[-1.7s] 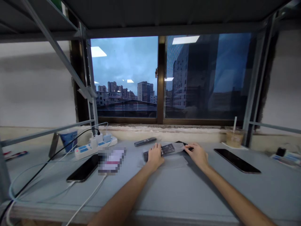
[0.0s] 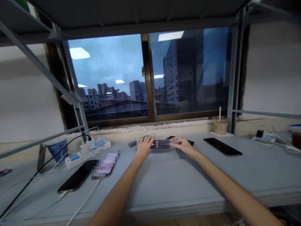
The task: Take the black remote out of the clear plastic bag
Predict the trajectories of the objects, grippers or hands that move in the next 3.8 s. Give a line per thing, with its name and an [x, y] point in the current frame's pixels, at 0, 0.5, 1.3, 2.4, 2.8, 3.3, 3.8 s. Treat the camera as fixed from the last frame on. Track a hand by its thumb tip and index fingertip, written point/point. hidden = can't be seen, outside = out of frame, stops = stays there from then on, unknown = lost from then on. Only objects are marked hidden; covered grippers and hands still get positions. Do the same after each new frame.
black remote control: [156, 144] [161, 142] [165, 143] [174, 139] [172, 143] [175, 142] [172, 144]
clear plastic bag: [160, 144] [157, 143] [160, 146] [172, 154] [174, 155] [163, 148] [159, 160]
left hand: [150, 148]/[155, 141] [146, 147]/[147, 142] [150, 149]/[151, 145] [160, 158]/[165, 145] [166, 155]/[167, 154] [158, 149]/[169, 140] [176, 168]/[173, 153]
right hand: [171, 144]/[170, 145] [178, 137]/[177, 138] [176, 139]/[178, 142] [184, 135]/[182, 134] [177, 139]/[176, 138] [180, 142]/[179, 144] [181, 143]/[181, 145]

